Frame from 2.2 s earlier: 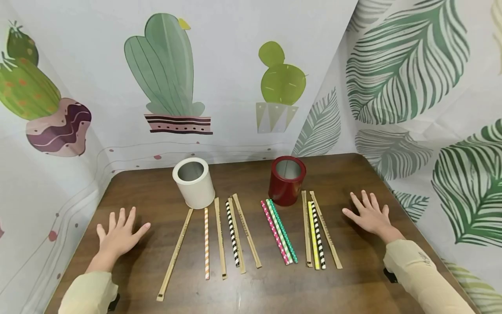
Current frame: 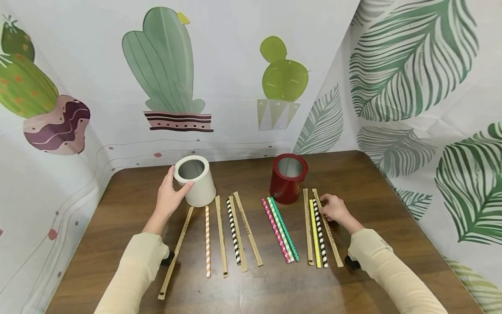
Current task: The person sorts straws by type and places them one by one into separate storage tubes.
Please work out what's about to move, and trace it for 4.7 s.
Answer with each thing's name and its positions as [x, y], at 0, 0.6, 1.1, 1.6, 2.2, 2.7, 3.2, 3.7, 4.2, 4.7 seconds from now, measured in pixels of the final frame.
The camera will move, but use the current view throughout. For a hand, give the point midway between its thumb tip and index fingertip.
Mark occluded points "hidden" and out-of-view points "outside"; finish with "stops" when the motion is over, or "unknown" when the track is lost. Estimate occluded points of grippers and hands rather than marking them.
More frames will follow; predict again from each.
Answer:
brown paper-wrapped straw: [327, 227] [331, 221] [333, 212] [342, 204] [340, 171] [311, 153] [281, 134] [251, 125] [226, 132] [213, 145]
right hand: [322, 206] [331, 199] [335, 191] [346, 185] [346, 153] [320, 134] [290, 118] [262, 110] [237, 119] [221, 132]

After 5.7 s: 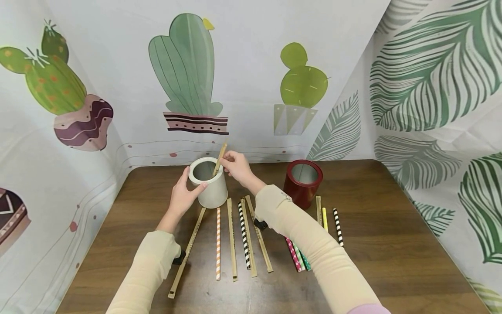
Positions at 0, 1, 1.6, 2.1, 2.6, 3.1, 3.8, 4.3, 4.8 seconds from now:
brown paper-wrapped straw: [319, 212] [319, 212] [319, 212] [319, 212] [319, 212] [319, 212] [313, 239] [305, 244] [305, 244]
right hand: [220, 161] [246, 181] [267, 200] [284, 209] [304, 213] [317, 211] [314, 213] [309, 218] [309, 220]

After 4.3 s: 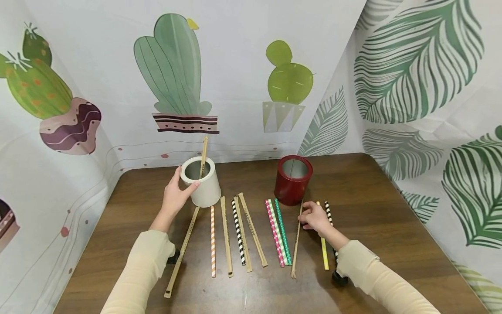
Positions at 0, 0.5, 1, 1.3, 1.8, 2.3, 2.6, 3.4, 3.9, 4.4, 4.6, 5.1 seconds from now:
brown paper-wrapped straw: [298, 237] [298, 237] [298, 237] [299, 238] [300, 242] [296, 245] [288, 240] [266, 194] [255, 165] [245, 140] [239, 132] [224, 139]
right hand: [301, 212] [301, 214] [302, 213] [302, 213] [303, 217] [294, 216] [288, 212] [273, 173] [265, 147] [256, 123] [251, 117] [232, 123]

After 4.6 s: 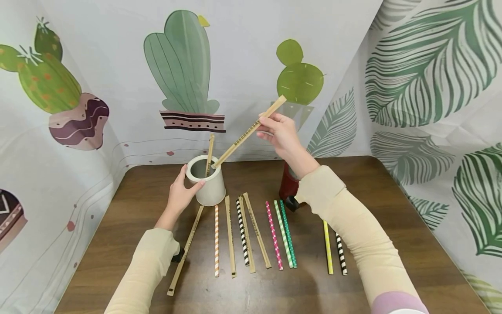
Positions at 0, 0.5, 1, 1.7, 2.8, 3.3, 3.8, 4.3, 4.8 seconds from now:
brown paper-wrapped straw: [249, 133] [232, 139] [223, 148] [220, 153] [216, 157] stops
right hand: [260, 117] [240, 123] [227, 135] [219, 151] [229, 161] [240, 174] [246, 189] [246, 199] [247, 202]

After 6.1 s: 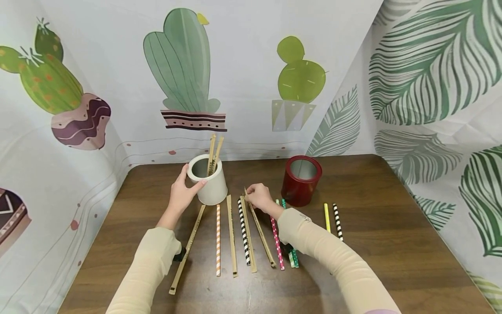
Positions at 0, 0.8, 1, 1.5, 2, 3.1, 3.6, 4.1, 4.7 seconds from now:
brown paper-wrapped straw: [259, 228] [245, 202] [244, 194] [239, 176] [232, 153] [234, 138] [225, 148] [221, 153] [219, 156]
right hand: [246, 197] [247, 170] [247, 161] [246, 144] [244, 124] [250, 121] [236, 134] [226, 145] [221, 154]

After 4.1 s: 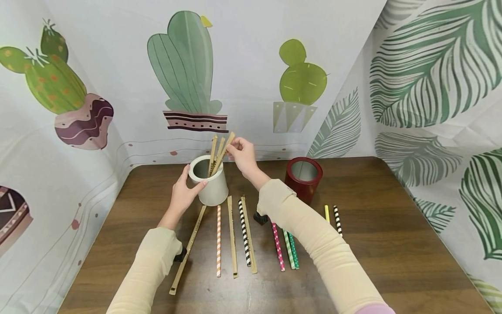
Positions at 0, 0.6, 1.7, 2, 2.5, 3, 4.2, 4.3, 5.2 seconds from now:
right hand: [228, 146] [222, 155] [236, 179] [240, 186] [243, 196] [244, 204] [247, 213] [248, 214] [249, 208]

